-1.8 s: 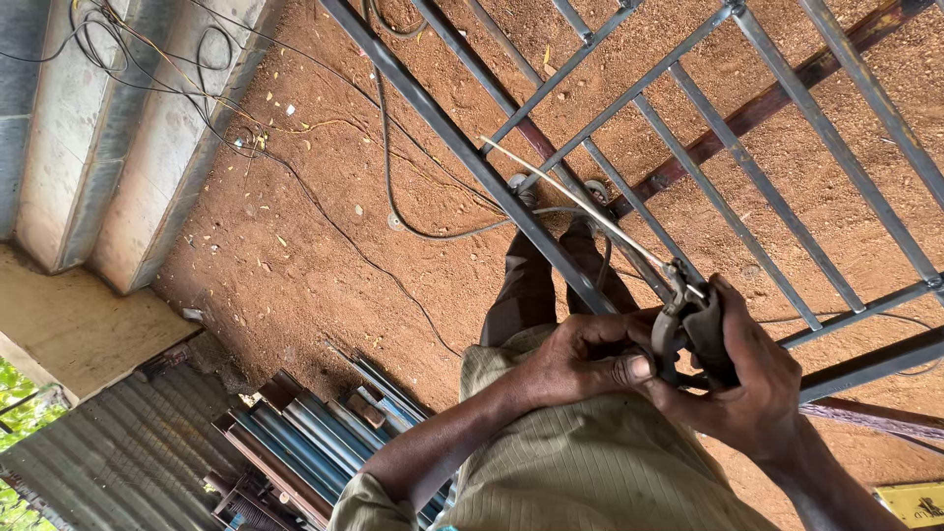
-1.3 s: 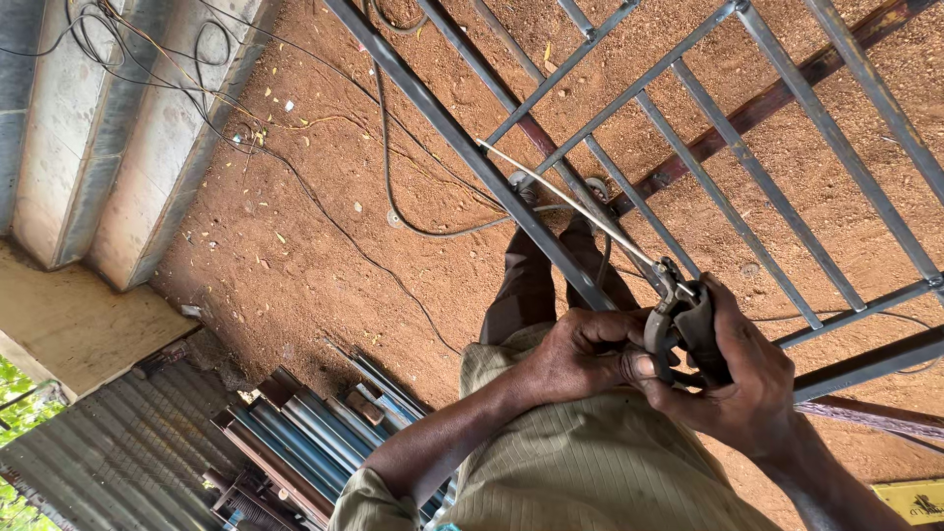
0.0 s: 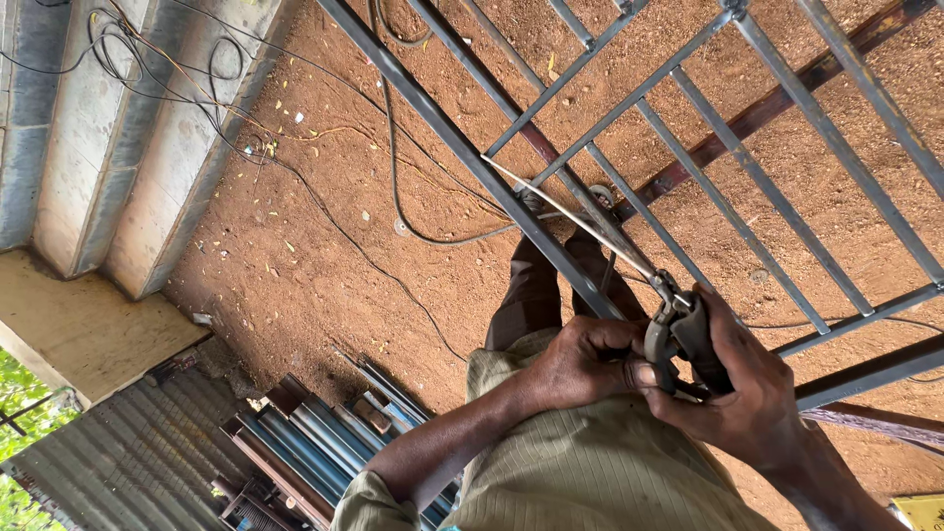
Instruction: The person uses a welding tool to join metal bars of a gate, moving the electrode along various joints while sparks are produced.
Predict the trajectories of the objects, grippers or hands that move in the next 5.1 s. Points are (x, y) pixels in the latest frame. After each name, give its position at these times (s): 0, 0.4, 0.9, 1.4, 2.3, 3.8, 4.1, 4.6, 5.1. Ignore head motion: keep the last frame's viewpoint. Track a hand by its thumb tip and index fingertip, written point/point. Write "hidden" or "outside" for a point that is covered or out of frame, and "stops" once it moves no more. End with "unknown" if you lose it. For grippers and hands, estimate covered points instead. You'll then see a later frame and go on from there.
black welding electrode holder with rod: (684, 336) (689, 329) (702, 317) (715, 309) stops
left hand: (657, 379)/(662, 365) (661, 379)/(662, 370) (678, 367)/(679, 357) (690, 347)/(693, 347) (685, 357)/(691, 355) (685, 361)/(688, 353) (687, 365)/(696, 347) (689, 360)/(694, 353) (695, 357)/(701, 348)
right hand: (650, 384)/(709, 290) (651, 385)/(711, 288) (669, 375)/(719, 273) (681, 363)/(735, 263) (676, 375)/(734, 270) (670, 375)/(728, 268) (669, 374)/(722, 268) (672, 374)/(730, 269) (678, 374)/(732, 266)

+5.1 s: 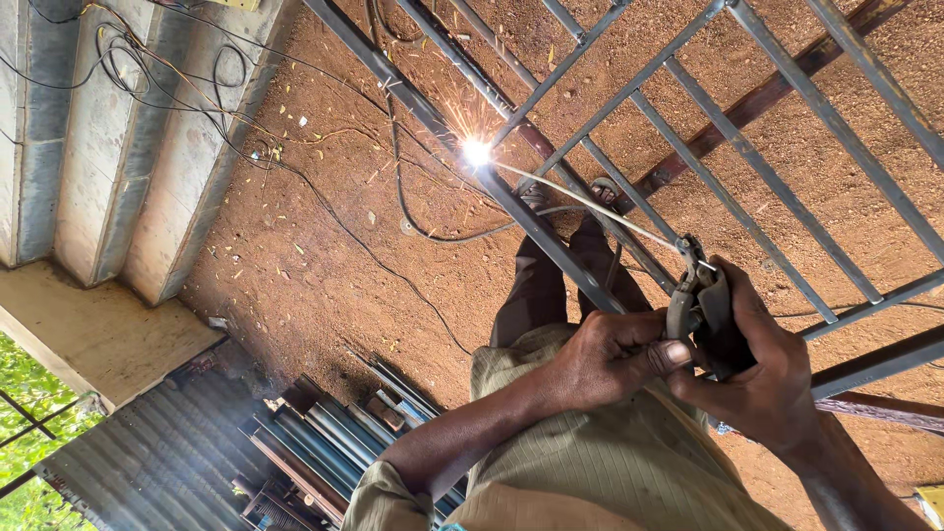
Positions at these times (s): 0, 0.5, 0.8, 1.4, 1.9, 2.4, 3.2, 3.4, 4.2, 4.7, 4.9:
black welding electrode holder with rod: (702, 308) (709, 309) (707, 306) (709, 306) (703, 307) (717, 307) (711, 306) (712, 305) (729, 311) (735, 352) (722, 391)
left hand: (685, 353)/(694, 344) (692, 355)/(695, 349) (689, 352)/(697, 347) (693, 354)/(696, 347) (687, 354)/(693, 349) (700, 354)/(703, 336) (696, 347)/(695, 343) (696, 346)/(699, 337) (708, 361)/(713, 329) (699, 408)/(706, 388) (683, 450)/(690, 432)
right hand: (673, 370)/(723, 261) (675, 370)/(729, 262) (678, 366)/(726, 260) (675, 369)/(727, 261) (677, 366)/(726, 261) (679, 365)/(736, 266) (673, 364)/(725, 265) (672, 362)/(725, 262) (678, 373)/(748, 276) (681, 410)/(743, 315) (673, 439)/(742, 350)

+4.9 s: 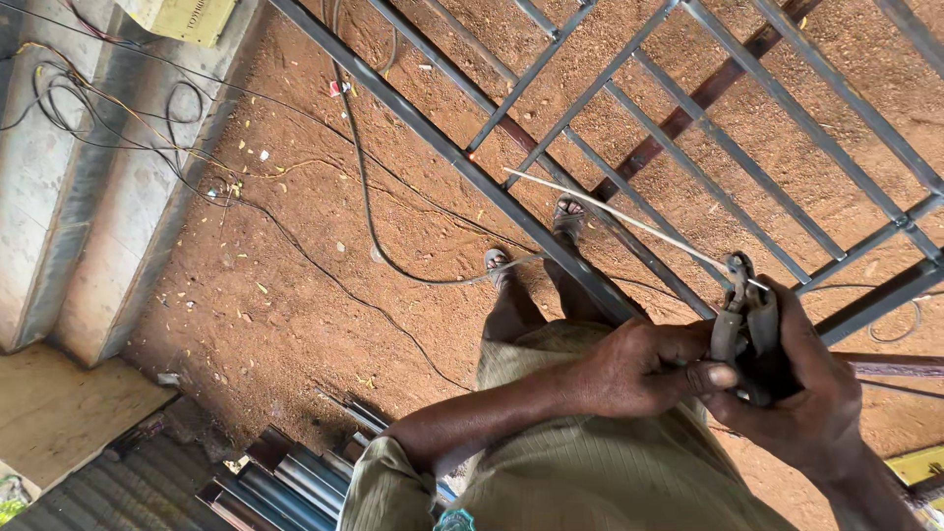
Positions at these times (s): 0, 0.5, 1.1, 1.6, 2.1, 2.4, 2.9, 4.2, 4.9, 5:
black welding electrode holder with rod: (749, 324) (764, 326) (775, 305) (768, 299) (768, 296) (768, 295) (771, 298) (771, 287) (762, 288) (760, 288)
left hand: (726, 383)/(724, 373) (752, 375)/(745, 361) (776, 342)/(768, 337) (772, 333)/(752, 342) (773, 331)/(753, 337) (782, 327)/(762, 332) (770, 351)/(750, 338) (771, 332)/(759, 324) (764, 328)/(745, 341) (762, 329)/(743, 337)
right hand: (707, 385)/(760, 284) (724, 379)/(765, 297) (741, 361)/(765, 295) (734, 355)/(767, 280) (738, 352)/(766, 278) (736, 350)/(769, 276) (739, 360)/(784, 276) (739, 345)/(775, 266) (728, 345)/(759, 265) (725, 349)/(760, 263)

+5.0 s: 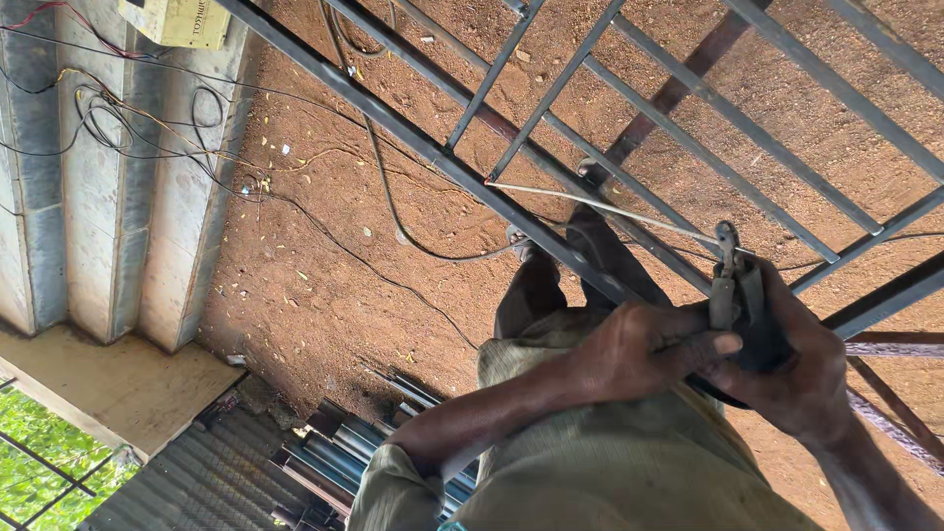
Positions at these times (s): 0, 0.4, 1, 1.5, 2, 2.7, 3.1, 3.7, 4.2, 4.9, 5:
black welding electrode holder with rod: (739, 296) (736, 297) (735, 296) (747, 295) (665, 284) (554, 303) (547, 302) stops
left hand: (729, 349)/(718, 351) (729, 350)/(723, 340) (728, 349)/(715, 346) (725, 348)/(728, 303) (628, 322)/(658, 324) (532, 324)/(565, 337) (523, 323)/(555, 335) (522, 329)/(553, 334) (527, 321)/(556, 337) (522, 324)/(552, 340) (520, 325)/(551, 340)
right hand: (703, 360)/(744, 264) (706, 358)/(744, 264) (704, 360)/(749, 260) (696, 355)/(749, 261) (611, 336)/(687, 239) (520, 346)/(540, 279) (513, 344)/(547, 269) (513, 345)/(534, 279) (517, 338)/(541, 272) stops

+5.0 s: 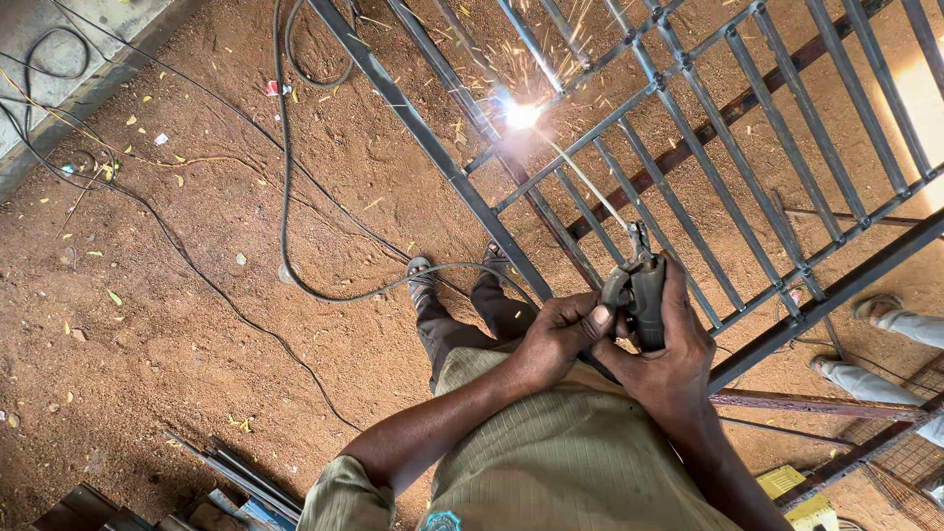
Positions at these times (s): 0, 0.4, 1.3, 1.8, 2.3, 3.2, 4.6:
black welding electrode holder with rod: (639, 291) (638, 290) (628, 302) (620, 302) (618, 301) (613, 299) (679, 306)
left hand: (607, 312)/(620, 333) (607, 310)/(618, 333) (597, 325)/(610, 345) (594, 325)/(606, 346) (591, 325)/(604, 345) (588, 324)/(601, 344) (635, 294)/(625, 329)
right hand: (594, 331)/(667, 254) (594, 333)/(666, 255) (587, 345)/(654, 265) (580, 345)/(642, 263) (579, 343)/(638, 263) (574, 339)/(628, 262) (607, 324)/(735, 299)

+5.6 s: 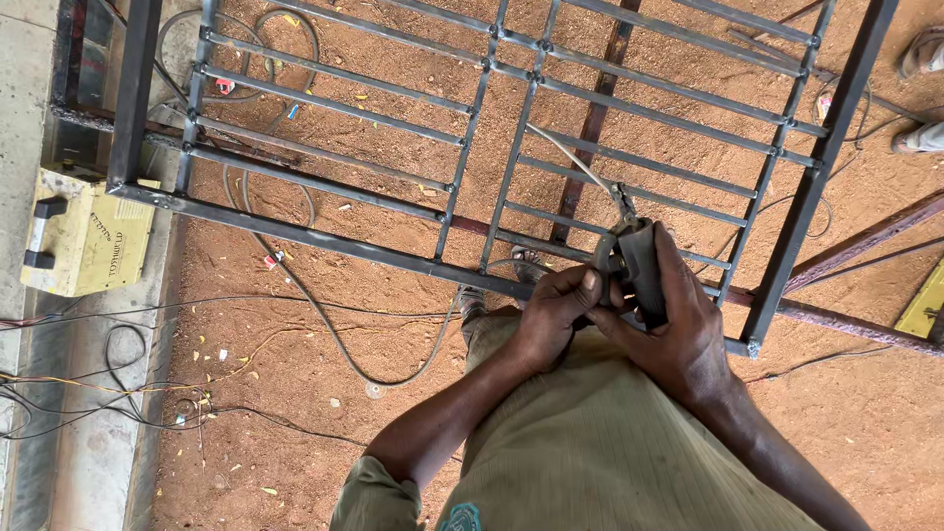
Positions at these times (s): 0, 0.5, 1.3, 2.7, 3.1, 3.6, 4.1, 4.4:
black welding electrode holder with rod: (633, 260) (630, 260) (627, 261) (640, 287) (636, 286) (655, 275) (682, 263) (615, 308)
left hand: (592, 275)/(615, 299) (589, 273)/(612, 297) (589, 276)/(610, 301) (603, 307)/(624, 325) (600, 306)/(622, 324) (608, 296)/(631, 314) (604, 327)/(620, 334) (622, 334)/(631, 333)
right hand: (591, 317)/(661, 226) (590, 315)/(657, 224) (588, 316)/(654, 228) (602, 342)/(660, 252) (600, 342)/(655, 251) (621, 315)/(679, 238) (640, 303)/(684, 232) (619, 348)/(643, 269)

